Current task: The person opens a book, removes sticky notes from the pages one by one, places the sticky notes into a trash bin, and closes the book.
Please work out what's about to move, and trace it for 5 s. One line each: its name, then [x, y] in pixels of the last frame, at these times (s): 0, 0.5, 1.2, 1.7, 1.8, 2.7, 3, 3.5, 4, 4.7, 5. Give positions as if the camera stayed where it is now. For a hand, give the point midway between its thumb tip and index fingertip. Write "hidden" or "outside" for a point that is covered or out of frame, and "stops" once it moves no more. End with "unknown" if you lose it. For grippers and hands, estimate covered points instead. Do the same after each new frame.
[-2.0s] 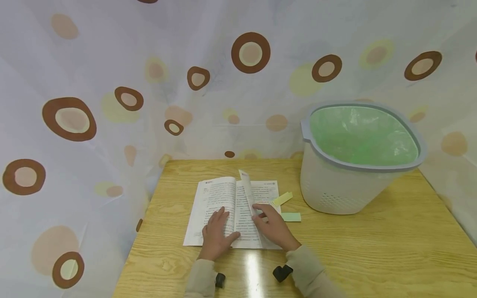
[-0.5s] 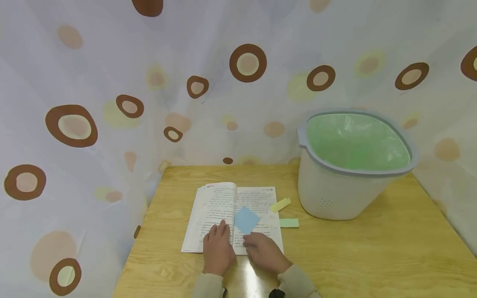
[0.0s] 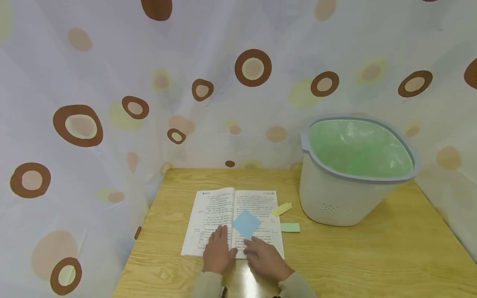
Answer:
right hand: [250, 250] [250, 253] [250, 252] [278, 211] [287, 203] [283, 200] [282, 203] stops

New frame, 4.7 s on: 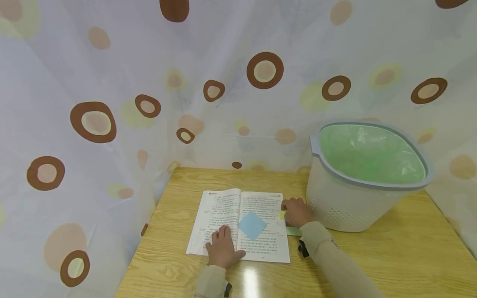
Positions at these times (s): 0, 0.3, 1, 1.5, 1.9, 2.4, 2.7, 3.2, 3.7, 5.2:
yellow sticky note strip: [282, 214] [283, 213] [289, 189] [362, 157] [377, 160] hidden hidden hidden hidden hidden
right hand: [288, 209] [289, 209] [291, 188] [363, 155] [376, 154] [374, 154] [370, 156] [317, 183] [289, 213] [262, 224]

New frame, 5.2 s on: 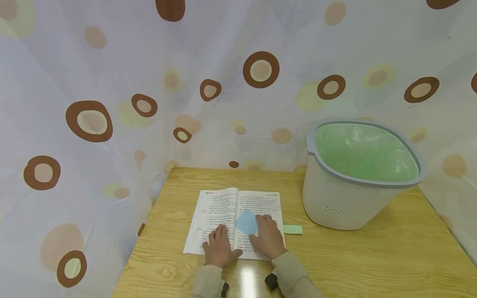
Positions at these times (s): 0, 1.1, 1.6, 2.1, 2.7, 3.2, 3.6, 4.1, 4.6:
blue square sticky note: [248, 223] [250, 218] [253, 218] [255, 217] [260, 204] [286, 176] [349, 150] [386, 150] [382, 153]
right hand: [259, 222] [261, 219] [263, 218] [266, 217] [270, 206] [295, 182] [354, 158] [398, 159] [396, 158]

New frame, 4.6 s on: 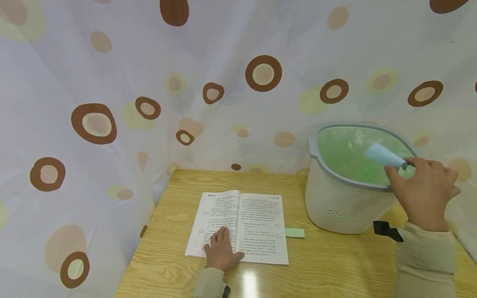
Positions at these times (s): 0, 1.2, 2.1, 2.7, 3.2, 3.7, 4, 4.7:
blue square sticky note: [385, 156] [371, 179] stops
right hand: [399, 162] [394, 160] [311, 199] [293, 229] [292, 231] [290, 233] [289, 233] [287, 230]

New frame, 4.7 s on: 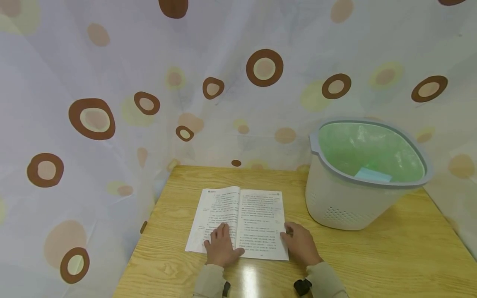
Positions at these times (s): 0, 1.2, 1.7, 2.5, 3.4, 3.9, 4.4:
green square sticky note: hidden hidden hidden [243, 220] [231, 221] stops
left hand: [241, 232] [239, 228] [235, 220] [237, 225] [230, 229] [232, 232] [233, 232]
right hand: [287, 227] [257, 220] [242, 238] [246, 240] [260, 255] stops

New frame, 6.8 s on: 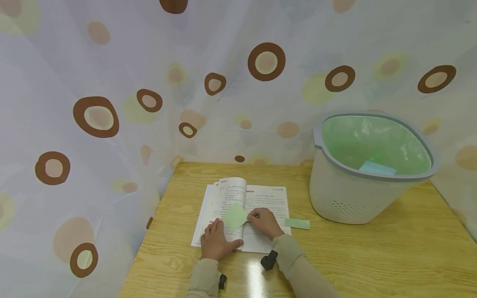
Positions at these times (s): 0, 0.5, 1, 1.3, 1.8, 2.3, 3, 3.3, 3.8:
green square sticky note: [236, 216] [236, 217] [248, 208] [251, 207] [252, 208] [266, 188] [356, 138] [403, 128] [395, 134]
right hand: [254, 216] [254, 215] [265, 208] [269, 208] [268, 208] [284, 194] [375, 158] [416, 147] [410, 151]

